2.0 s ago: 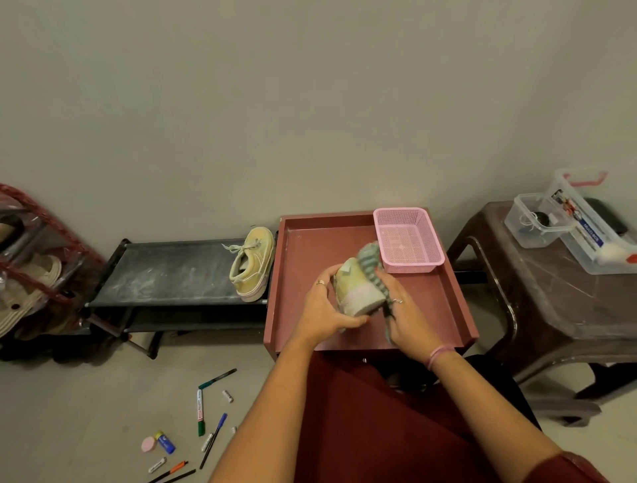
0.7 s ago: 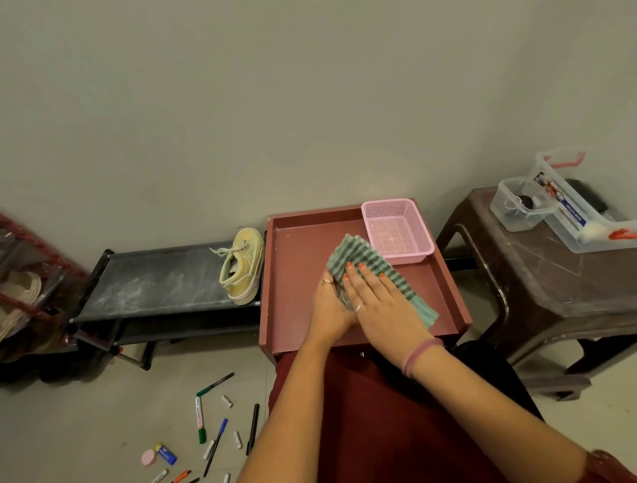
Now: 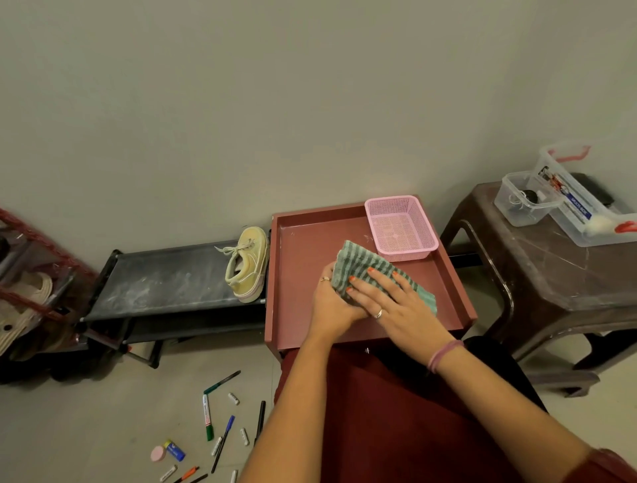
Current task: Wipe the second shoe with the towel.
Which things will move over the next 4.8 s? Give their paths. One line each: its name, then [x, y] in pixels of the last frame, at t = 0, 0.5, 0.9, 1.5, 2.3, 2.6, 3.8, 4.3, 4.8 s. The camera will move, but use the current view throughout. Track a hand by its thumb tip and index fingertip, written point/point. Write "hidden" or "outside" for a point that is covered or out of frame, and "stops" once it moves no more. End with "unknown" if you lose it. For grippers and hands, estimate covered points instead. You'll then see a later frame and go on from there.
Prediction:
pale yellow sneaker: hidden hidden [355, 269] [359, 279] [364, 310] [357, 303] [360, 304] [359, 300] [352, 306]
green striped towel: [376, 274] [392, 270] [384, 263] [375, 252] [373, 285] [366, 283] [382, 282] [433, 269] [376, 293]
left hand: [372, 314]/[349, 273] [382, 305]/[360, 261] [380, 298]/[359, 258] [379, 303]/[354, 260] [374, 336]/[354, 283] [366, 336]/[336, 284] [368, 342]/[337, 301] stops
right hand: [381, 307]/[354, 284] [400, 303]/[367, 284] [399, 309]/[369, 273] [395, 294]/[368, 255] [395, 325]/[366, 282] [386, 318]/[363, 275] [402, 320]/[385, 280] [447, 266]/[437, 248] [381, 321]/[373, 288]

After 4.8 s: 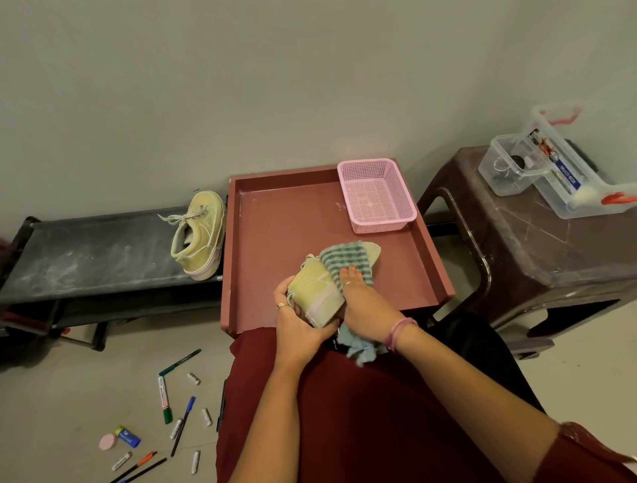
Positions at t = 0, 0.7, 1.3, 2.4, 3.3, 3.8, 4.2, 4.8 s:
pale yellow sneaker: [322, 286] [331, 283] [332, 294] [334, 285] [340, 272] [326, 271] [341, 263] [338, 273]
green striped towel: [350, 271] [361, 240] [329, 258] [363, 241] [412, 270] [369, 251] [329, 315] [389, 252]
left hand: [341, 325]/[304, 281] [342, 329]/[306, 284] [344, 334]/[314, 286] [339, 329]/[308, 283] [320, 312]/[294, 260] [327, 306]/[287, 257] [331, 304]/[298, 262] [331, 320]/[296, 266]
right hand: [355, 303]/[346, 264] [376, 264]/[366, 237] [349, 285]/[329, 252] [379, 274]/[365, 238] [417, 263]/[416, 238] [357, 304]/[361, 268] [338, 320]/[323, 293] [389, 287]/[392, 248]

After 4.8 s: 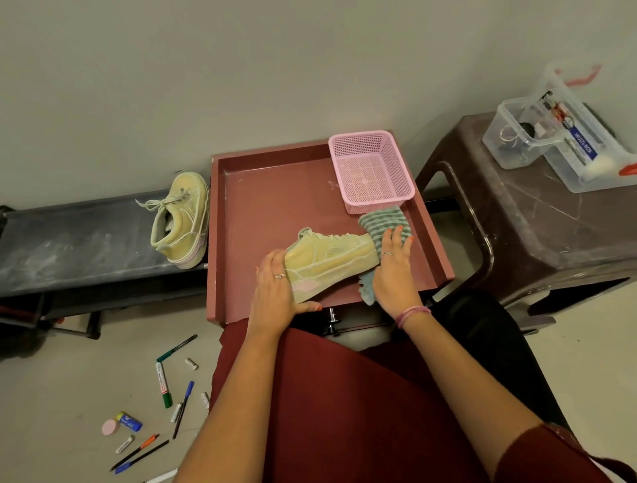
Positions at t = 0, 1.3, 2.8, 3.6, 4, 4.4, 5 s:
pale yellow sneaker: [329, 259] [349, 248] [338, 259] [349, 273] [344, 265] [333, 257] [328, 253]
green striped towel: [383, 235] [315, 258] [427, 274] [435, 275] [417, 278] [416, 264] [391, 270]
left hand: [323, 309]/[284, 253] [313, 278]/[293, 250] [314, 301]/[288, 245] [338, 290]/[310, 242] [345, 273]/[345, 248] [329, 259]/[333, 246] [329, 263]/[332, 249]
right hand: [383, 272]/[387, 231] [318, 306]/[308, 276] [441, 277]/[433, 253] [435, 258]/[428, 254] [421, 266]/[415, 250] [409, 243]/[407, 236] [370, 281]/[364, 276]

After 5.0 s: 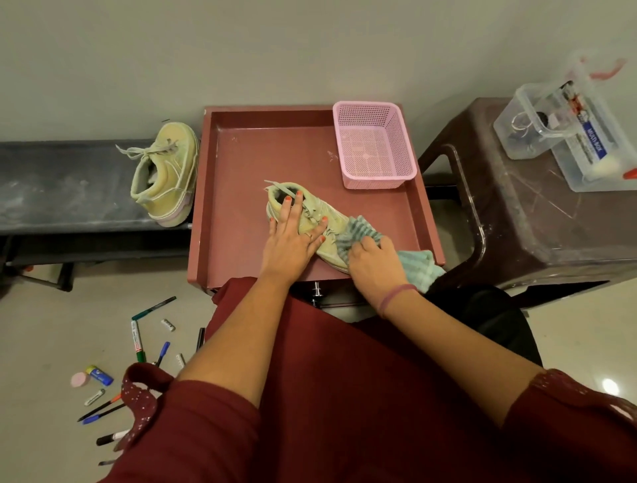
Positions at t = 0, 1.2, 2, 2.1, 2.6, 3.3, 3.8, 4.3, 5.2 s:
green striped towel: [383, 249] [392, 236] [380, 204] [353, 231] [389, 275] [373, 261] [419, 255] [368, 258] [366, 231]
right hand: [361, 258]/[355, 252] [393, 229]/[370, 197] [389, 232]/[373, 192] [361, 250]/[346, 219] [397, 261]/[374, 244] [386, 315]/[365, 280] [430, 258]/[438, 218] [360, 300]/[381, 250] [368, 254]/[360, 223]

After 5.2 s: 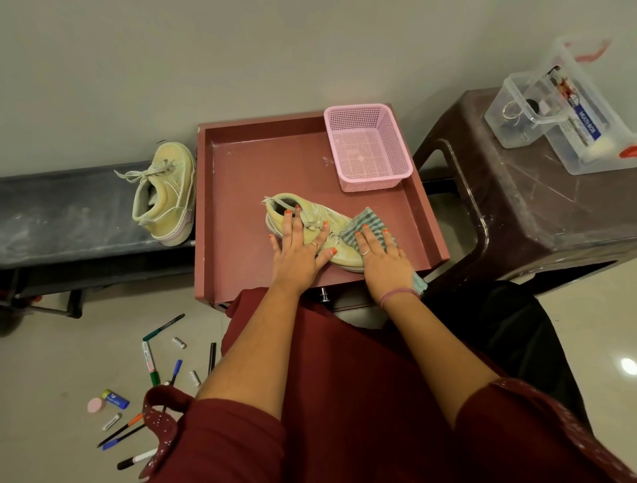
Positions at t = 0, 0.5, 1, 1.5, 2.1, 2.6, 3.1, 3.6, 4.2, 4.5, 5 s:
pale yellow sneaker: [320, 230] [325, 235] [322, 235] [322, 234] [322, 235] [319, 231] [328, 236] [321, 233] [325, 235] [314, 241] [310, 243]
green striped towel: [368, 233] [378, 278] [365, 232] [371, 233] [371, 245] [369, 250] [393, 238] [374, 243] [376, 259] [372, 304] [378, 301]
left hand: [332, 249]/[326, 223] [331, 252]/[327, 225] [330, 252]/[326, 225] [330, 252]/[326, 226] [330, 252]/[326, 226] [330, 253]/[327, 226] [331, 252]/[327, 227] [330, 253]/[327, 226] [367, 276]/[325, 256] [364, 285]/[313, 271] [349, 282]/[304, 272]
right hand: [373, 256]/[361, 225] [380, 285]/[378, 242] [382, 265]/[370, 225] [377, 255]/[373, 222] [380, 283]/[371, 244] [356, 264]/[345, 236] [404, 220]/[386, 200] [376, 265]/[357, 245] [380, 271]/[375, 239] [379, 306]/[358, 273] [383, 293]/[374, 276]

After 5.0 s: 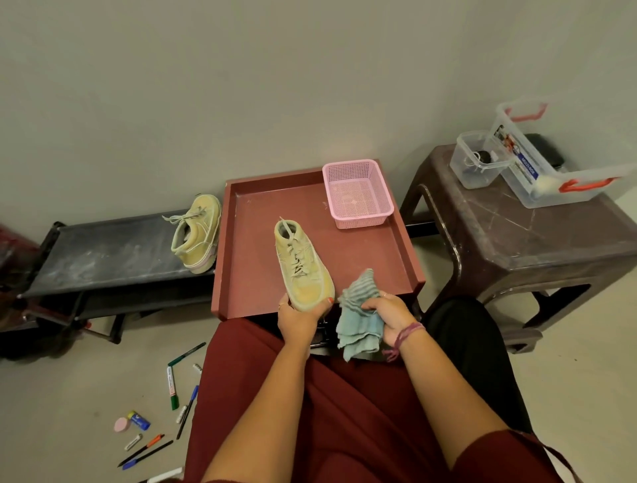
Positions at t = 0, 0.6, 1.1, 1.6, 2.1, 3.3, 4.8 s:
pale yellow sneaker: [303, 266] [313, 276] [313, 264] [301, 272] [302, 274] [306, 278] [306, 283]
green striped towel: [358, 315] [353, 277] [307, 284] [311, 277] [332, 244] [308, 261] [346, 279]
left hand: [332, 297]/[299, 291] [301, 307]/[296, 299] [314, 317]/[294, 300] [305, 309]/[292, 305] [305, 304]/[294, 306] [315, 308]/[293, 297] [320, 313]/[296, 294]
right hand: [361, 307]/[356, 293] [350, 288]/[344, 256] [331, 330]/[306, 284] [334, 322]/[315, 274] [346, 289]/[340, 243] [324, 282]/[310, 270] [352, 269]/[335, 263]

